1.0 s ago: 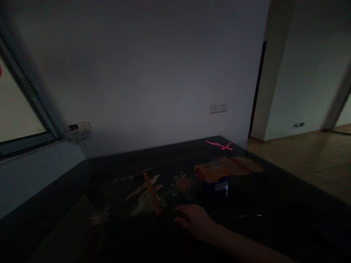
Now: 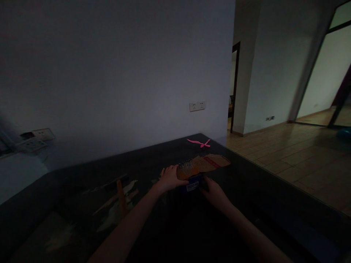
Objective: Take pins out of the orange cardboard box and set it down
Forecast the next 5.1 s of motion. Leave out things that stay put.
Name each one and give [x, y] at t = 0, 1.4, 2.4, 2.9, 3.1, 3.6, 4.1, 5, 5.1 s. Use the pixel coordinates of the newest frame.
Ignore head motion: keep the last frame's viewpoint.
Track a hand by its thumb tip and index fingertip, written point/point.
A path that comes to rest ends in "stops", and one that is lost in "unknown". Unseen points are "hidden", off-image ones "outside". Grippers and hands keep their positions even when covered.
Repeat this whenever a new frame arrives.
orange cardboard piece: [199, 166] [163, 207] stops
small blue box: [193, 184] [151, 233] stops
metal pin: hidden hidden hidden hidden hidden hidden hidden [139, 191] [132, 188]
left hand: [188, 183]/[179, 165] [143, 238]/[140, 201] [114, 199]/[117, 201] [58, 262]/[70, 255] outside/[71, 255] outside/[67, 251] [126, 211]/[131, 202] [139, 190]/[141, 191] [128, 187]/[130, 187]
right hand: [201, 187]/[198, 177] [152, 213]/[150, 194] [155, 212]/[151, 193] [155, 208]/[152, 193] [155, 208]/[154, 192] [155, 209]/[153, 194] stops

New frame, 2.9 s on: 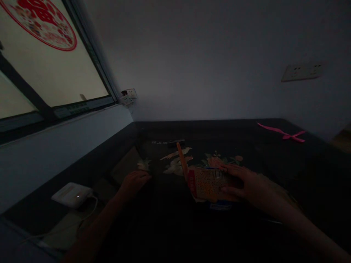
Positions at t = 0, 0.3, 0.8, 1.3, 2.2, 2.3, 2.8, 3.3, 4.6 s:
metal pin: hidden hidden hidden hidden [214, 161] [210, 156] [147, 173] [147, 176] hidden
left hand: [146, 179]/[151, 179] [146, 181]/[152, 180] [143, 180]/[149, 176] [201, 174]/[205, 168] [216, 161]/[215, 162] [208, 153]/[206, 154] [148, 173]/[146, 172] [146, 177]/[146, 175] [143, 170]/[144, 169]

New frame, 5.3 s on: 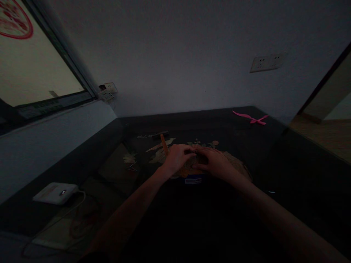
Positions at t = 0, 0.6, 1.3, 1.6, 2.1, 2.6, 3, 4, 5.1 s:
metal pin: [196, 154] [136, 155] [134, 166] [134, 168] hidden hidden hidden hidden hidden
left hand: [196, 154]/[197, 155] [137, 155]/[137, 154] [130, 172]/[133, 171] [126, 176]/[133, 171] [126, 171]/[130, 170] [186, 156]/[189, 151] [200, 153]/[200, 153] [125, 159]/[124, 160] [128, 158]/[130, 155]

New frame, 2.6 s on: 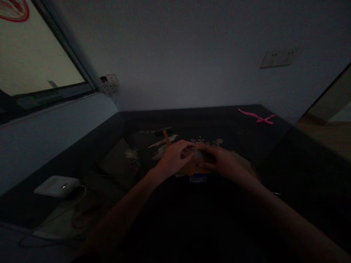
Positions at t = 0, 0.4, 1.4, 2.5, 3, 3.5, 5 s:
orange cardboard piece: [206, 163] [206, 163] [206, 163] [206, 163] [210, 166] [194, 148] hidden
small blue box: [198, 178] [198, 178] [198, 178] [198, 178] [194, 183] [178, 169] hidden
left hand: [191, 154]/[195, 148] [206, 151]/[206, 151] [127, 155]/[125, 156] [130, 154]/[131, 150] [198, 187]/[204, 150] [177, 171]/[184, 138] unknown
right hand: [200, 164]/[197, 149] [200, 164]/[200, 151] [201, 163]/[199, 148] [199, 166]/[198, 151] [196, 168]/[197, 157] [204, 166]/[195, 154] [186, 185]/[180, 181]

